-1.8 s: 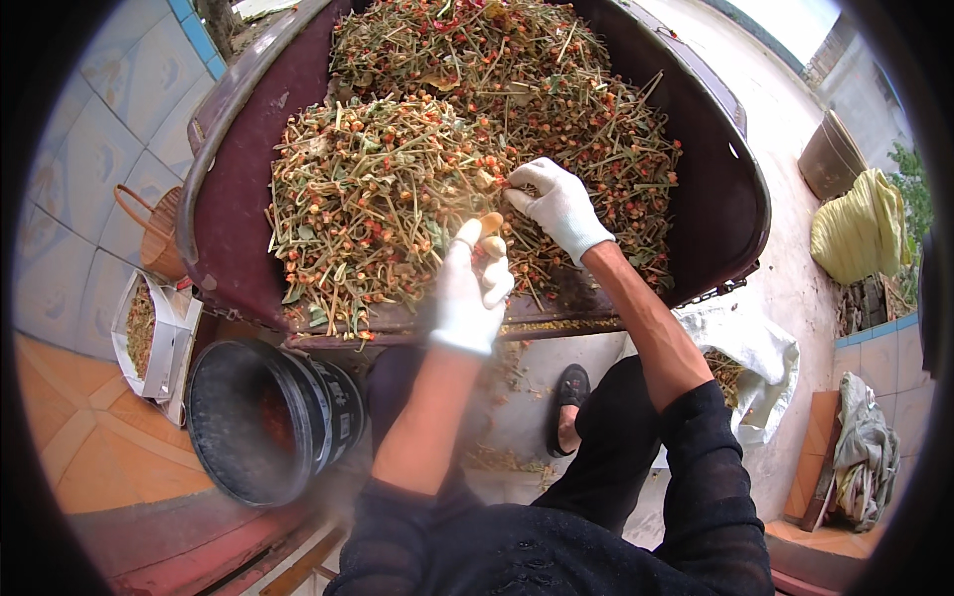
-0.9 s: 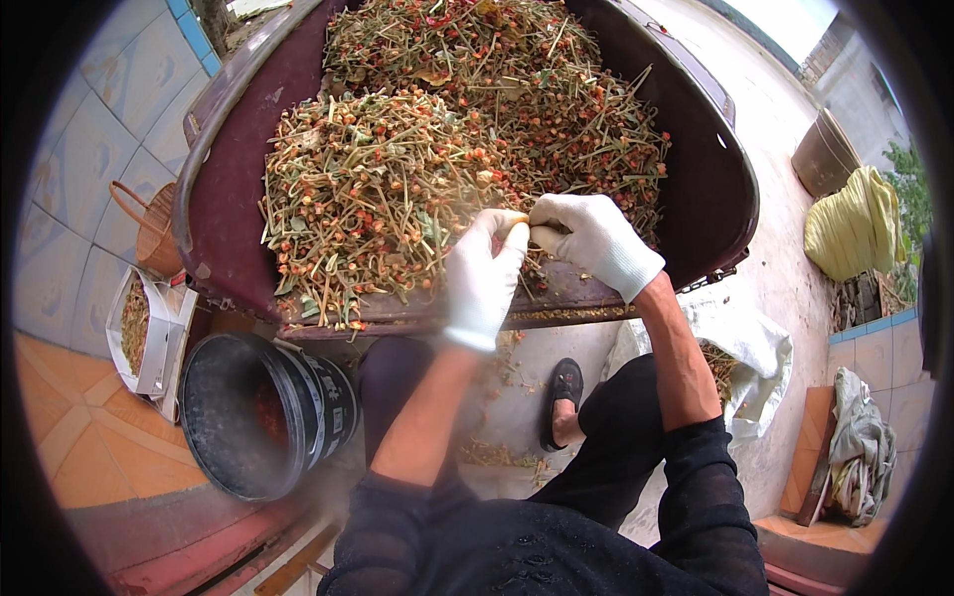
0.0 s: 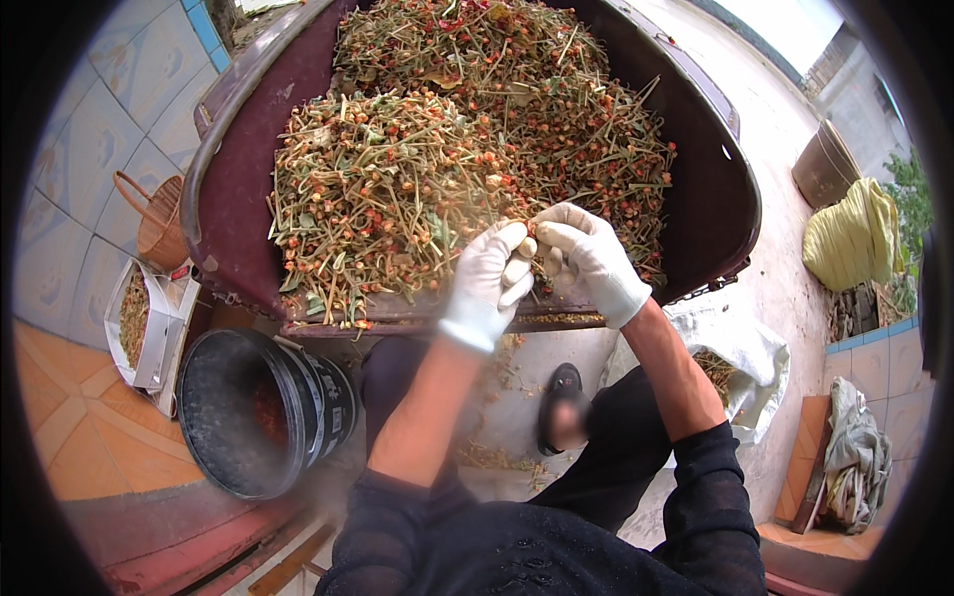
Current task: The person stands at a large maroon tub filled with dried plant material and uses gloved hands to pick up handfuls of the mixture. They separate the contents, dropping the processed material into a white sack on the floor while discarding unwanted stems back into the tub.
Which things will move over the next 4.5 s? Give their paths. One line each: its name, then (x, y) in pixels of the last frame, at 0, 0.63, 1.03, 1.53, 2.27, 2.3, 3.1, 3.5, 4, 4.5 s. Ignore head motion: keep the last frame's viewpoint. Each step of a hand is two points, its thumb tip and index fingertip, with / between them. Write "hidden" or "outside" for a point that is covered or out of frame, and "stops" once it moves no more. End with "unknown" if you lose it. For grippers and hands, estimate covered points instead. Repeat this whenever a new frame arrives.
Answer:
heap of dried stems with orange buds: (385, 197) (385, 197) (385, 197) (385, 197) (385, 197) (385, 197) (385, 197) (385, 197) (421, 194) (419, 202)
left hand: (510, 226)/(518, 230) (525, 224)/(527, 227) (529, 230)/(530, 235) (517, 226)/(520, 233) (525, 230)/(527, 233) (524, 229)/(526, 232) (247, 384)/(224, 358) (500, 329)/(512, 301) (470, 159)/(481, 139) (610, 251)/(616, 245)
right hand: (543, 229)/(538, 228) (547, 223)/(538, 216) (544, 229)/(536, 223) (559, 224)/(545, 219) (543, 225)/(535, 223) (545, 223)/(534, 222) (592, 184)/(588, 172) (661, 176)/(649, 163) (680, 187)/(665, 173) (679, 179)/(662, 168)

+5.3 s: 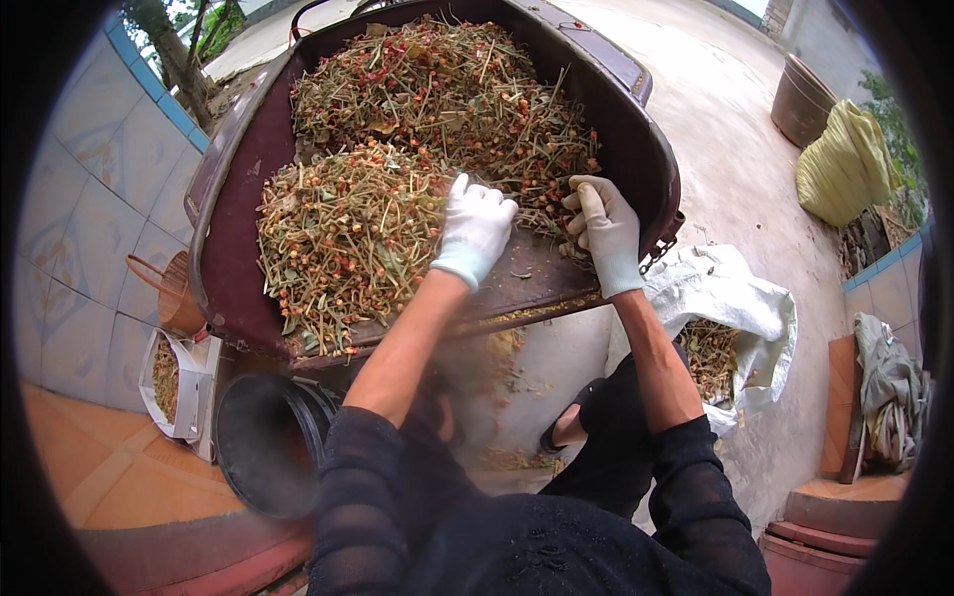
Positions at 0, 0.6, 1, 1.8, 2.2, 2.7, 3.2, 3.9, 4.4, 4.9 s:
small red flower bud: hidden hidden hidden hidden (545, 225) (533, 220) (526, 216) (516, 222) hidden hidden
left hand: (511, 223)/(516, 210) (461, 209)/(473, 195) (499, 221)/(509, 210) (511, 230)/(514, 222) (529, 231)/(529, 218) (526, 220)/(527, 220) (519, 222)/(518, 212) (470, 207)/(481, 203) (437, 211)/(444, 196) (454, 210)/(468, 204)
right hand: (587, 189)/(575, 184) (571, 231)/(564, 223) (570, 226)/(562, 224) (572, 250)/(574, 246) (554, 228)/(552, 226) (538, 224)/(536, 214) (534, 218)/(531, 224) (525, 223)/(521, 230) (513, 244)/(505, 235) (512, 225)/(509, 218)

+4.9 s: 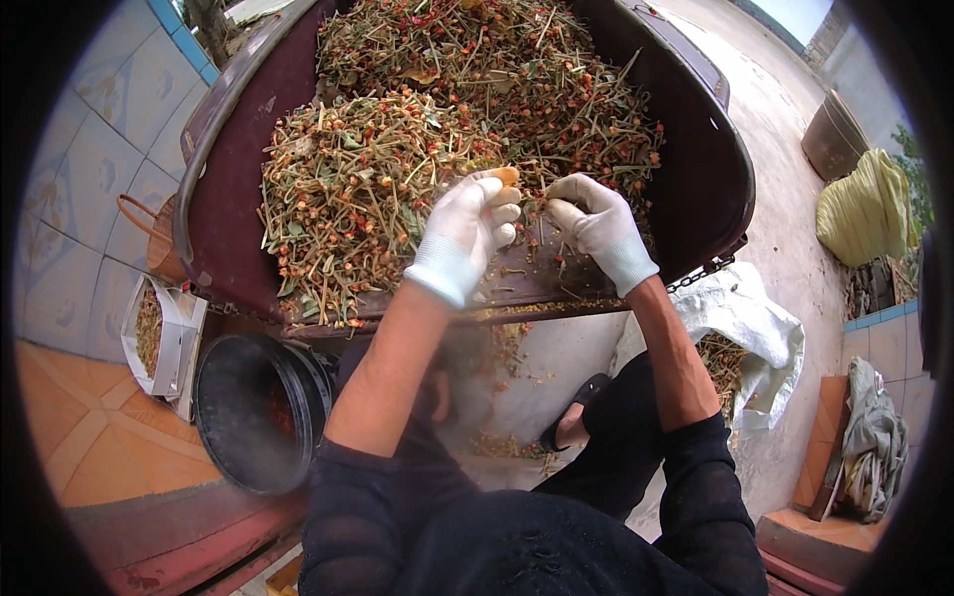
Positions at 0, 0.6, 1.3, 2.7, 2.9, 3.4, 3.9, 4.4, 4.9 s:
small red flower bud: hidden (564, 177) (540, 192) hidden hidden hidden hidden hidden hidden
short dried stalk with orange bud: hidden hidden hidden hidden hidden hidden hidden (518, 212) (528, 190)
left hand: (489, 180)/(505, 174) (501, 184)/(515, 181) (532, 190)/(533, 191) (418, 144)/(436, 142) (410, 151)/(420, 143) (408, 165)/(412, 149) (427, 169)/(436, 151) (441, 164)/(452, 151) (510, 182)/(514, 176)
right hand: (551, 206)/(548, 198) (578, 188)/(576, 180) (558, 197)/(553, 186) (567, 169)/(562, 167) (536, 210)/(530, 196) (547, 182)/(550, 152) (543, 199)/(539, 194) (523, 209)/(520, 197) (540, 184)/(529, 175)

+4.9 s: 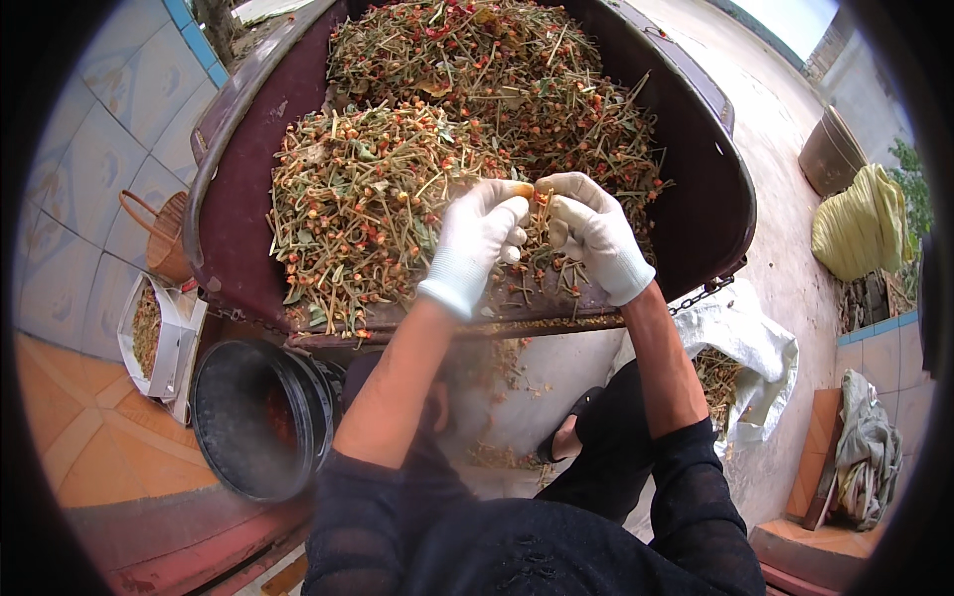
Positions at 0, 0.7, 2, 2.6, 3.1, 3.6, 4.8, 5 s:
short dried stalk with orange bud: (540, 209) (542, 182) hidden hidden hidden hidden hidden hidden
left hand: (522, 200)/(525, 194) (530, 194)/(527, 195) (429, 175)/(439, 179) (446, 180)/(451, 166) (440, 180)/(447, 169) (445, 183)/(456, 169) (454, 179)/(461, 166) (442, 178)/(451, 164)
right hand: (552, 203)/(540, 194) (553, 201)/(552, 192) (534, 185)/(529, 176) (480, 143)/(483, 134) (521, 167)/(513, 161) (557, 185)/(551, 174) (522, 185)/(509, 172) (535, 175)/(526, 154)

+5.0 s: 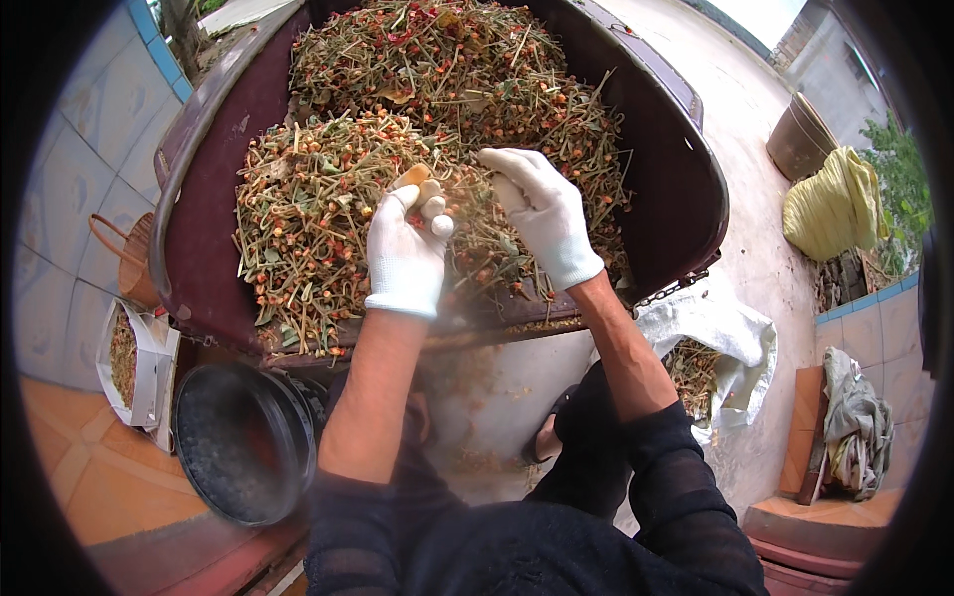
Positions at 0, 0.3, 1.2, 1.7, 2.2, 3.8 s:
left hand: (409, 187)/(418, 172) (420, 188)/(429, 174) (420, 191)/(432, 178) (426, 195)/(438, 180) (477, 202)/(494, 196) (506, 204)/(506, 213)
right hand: (504, 180)/(494, 158) (584, 187)/(577, 176) (585, 188)/(592, 172) (587, 177)/(578, 167) (569, 183)/(543, 159) (528, 199)/(531, 175)

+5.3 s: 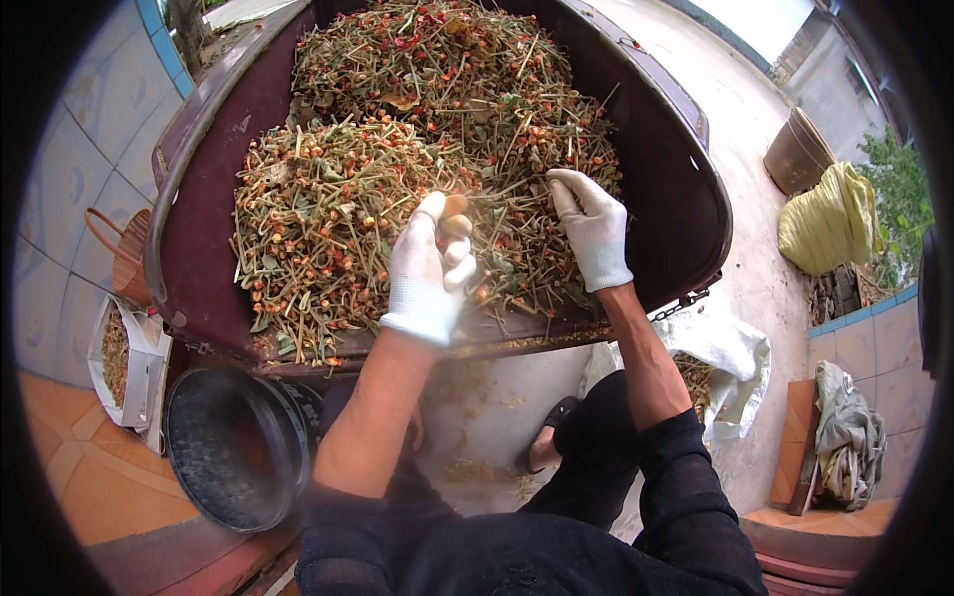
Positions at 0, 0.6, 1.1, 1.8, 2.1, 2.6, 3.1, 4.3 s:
left hand: (430, 197)/(457, 202) (431, 194)/(459, 200) (422, 193)/(441, 201) (429, 196)/(457, 205) (444, 201)/(468, 209) (470, 207)/(491, 216) (479, 210)/(498, 218) (484, 211)/(500, 218)
right hand: (555, 185)/(554, 172) (583, 174)/(584, 162) (514, 170)/(518, 153) (558, 214)/(561, 207) (558, 213)/(560, 209) (558, 218)/(562, 214) (578, 210)/(581, 202) (561, 207)/(559, 211)

